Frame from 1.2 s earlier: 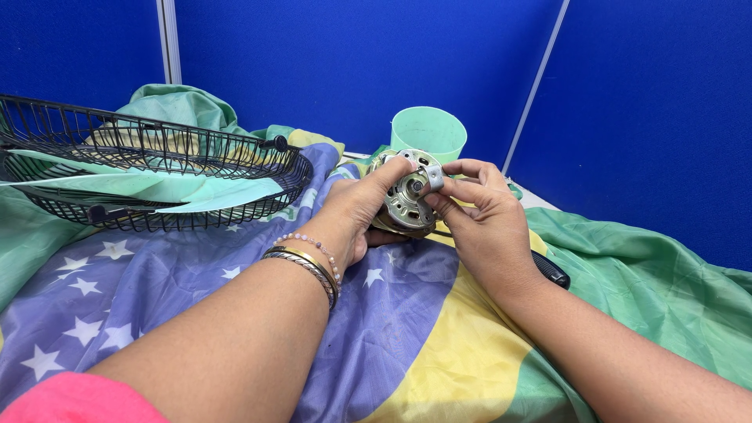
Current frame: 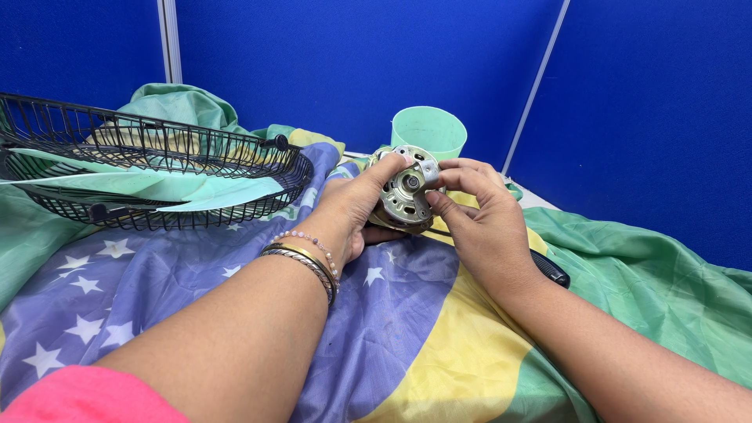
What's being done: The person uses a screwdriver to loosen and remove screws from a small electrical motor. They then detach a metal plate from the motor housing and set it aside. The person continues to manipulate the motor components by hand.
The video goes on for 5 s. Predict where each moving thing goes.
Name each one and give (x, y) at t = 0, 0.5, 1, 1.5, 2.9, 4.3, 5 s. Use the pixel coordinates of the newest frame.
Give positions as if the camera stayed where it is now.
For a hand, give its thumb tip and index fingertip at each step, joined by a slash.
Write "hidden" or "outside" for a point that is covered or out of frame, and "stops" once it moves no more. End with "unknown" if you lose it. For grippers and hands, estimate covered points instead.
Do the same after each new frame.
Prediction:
right hand: (428, 195)/(426, 184) (428, 195)/(425, 185) (429, 196)/(424, 183) (429, 195)/(424, 181) (430, 194)/(424, 179) (550, 178)/(552, 172) (425, 149)/(424, 149)

